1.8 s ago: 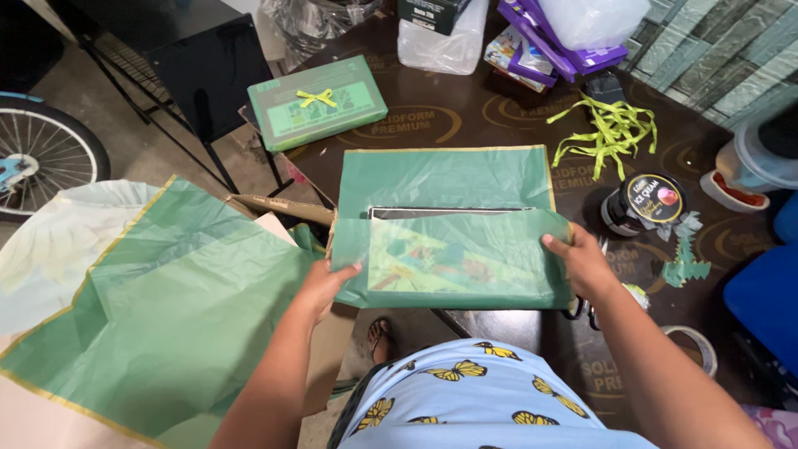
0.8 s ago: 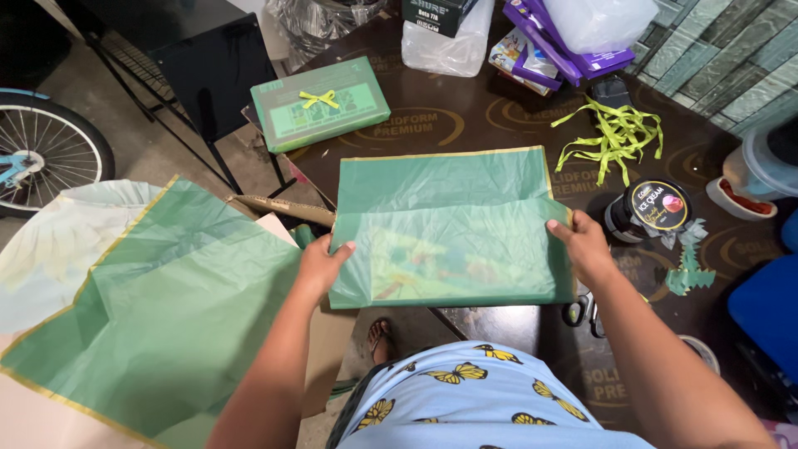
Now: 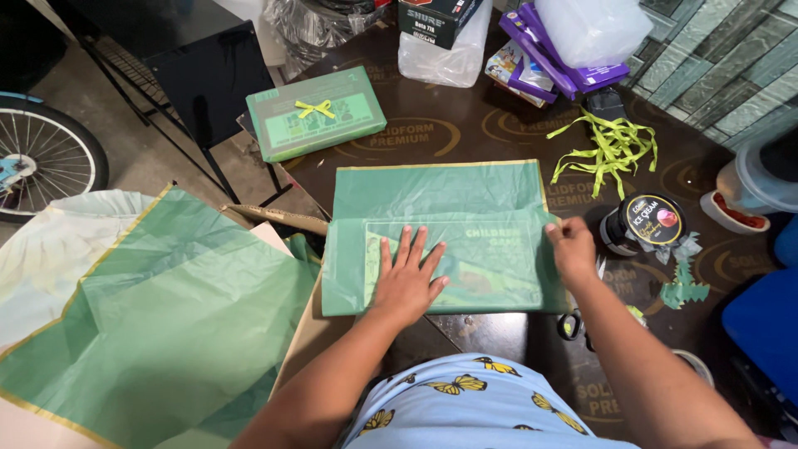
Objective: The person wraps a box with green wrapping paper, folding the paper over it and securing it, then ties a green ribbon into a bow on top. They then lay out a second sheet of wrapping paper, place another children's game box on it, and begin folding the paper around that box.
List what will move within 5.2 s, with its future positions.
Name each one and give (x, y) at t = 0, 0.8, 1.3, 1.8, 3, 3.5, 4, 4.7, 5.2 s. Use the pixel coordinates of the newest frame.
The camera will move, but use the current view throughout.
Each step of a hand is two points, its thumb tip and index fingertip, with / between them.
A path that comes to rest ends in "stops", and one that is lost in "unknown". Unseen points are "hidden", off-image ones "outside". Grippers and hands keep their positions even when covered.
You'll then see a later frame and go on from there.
left hand: (447, 280)/(441, 244) (409, 223)/(401, 209) (414, 221)/(405, 216) (409, 208)/(411, 207) (424, 225)/(418, 217) stops
right hand: (548, 224)/(554, 228) (455, 255)/(460, 222) (455, 215)/(467, 214) (461, 203)/(470, 208) (459, 228)/(472, 215) (499, 218)/(509, 216) (543, 209)/(544, 209) (553, 208)/(555, 199) (551, 208)/(549, 205)

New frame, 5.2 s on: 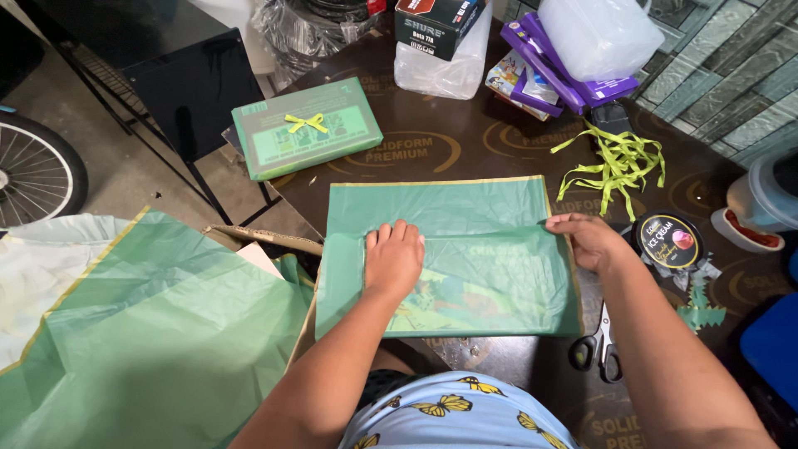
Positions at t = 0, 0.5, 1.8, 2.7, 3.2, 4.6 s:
left hand: (421, 239)/(414, 238) (422, 240)/(415, 237) (444, 294)/(432, 265) (439, 274)/(433, 249) (454, 257)/(452, 235) (419, 265)/(416, 235)
right hand: (551, 225)/(549, 223) (528, 230)/(537, 215) (453, 223)/(456, 217) (453, 199)/(459, 188) (456, 177)/(463, 168) (533, 253)/(570, 226)

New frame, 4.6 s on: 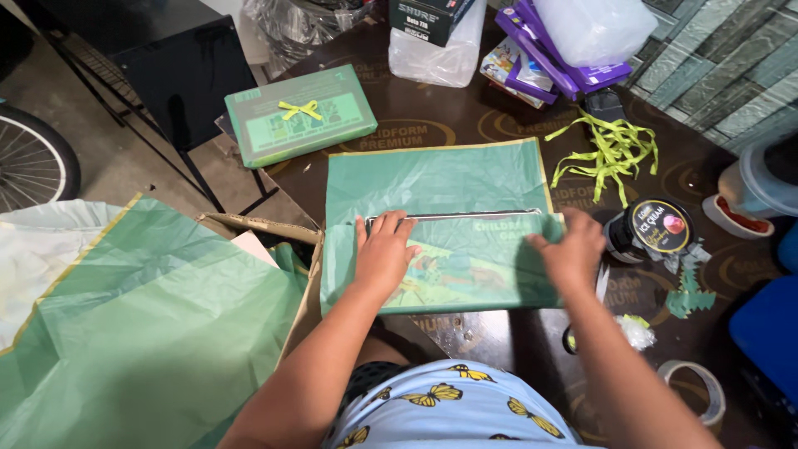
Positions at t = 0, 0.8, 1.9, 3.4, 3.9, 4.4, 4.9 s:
left hand: (416, 252)/(413, 221) (418, 252)/(410, 219) (418, 249)/(412, 220) (427, 237)/(424, 221) (431, 227)/(423, 221) (424, 220)/(433, 216) (422, 222)/(432, 216)
right hand: (529, 239)/(566, 212) (548, 261)/(550, 255) (550, 257)/(552, 247) (444, 262)/(440, 230) (450, 225)/(457, 218) (451, 180)/(446, 147) (451, 168)/(451, 151)

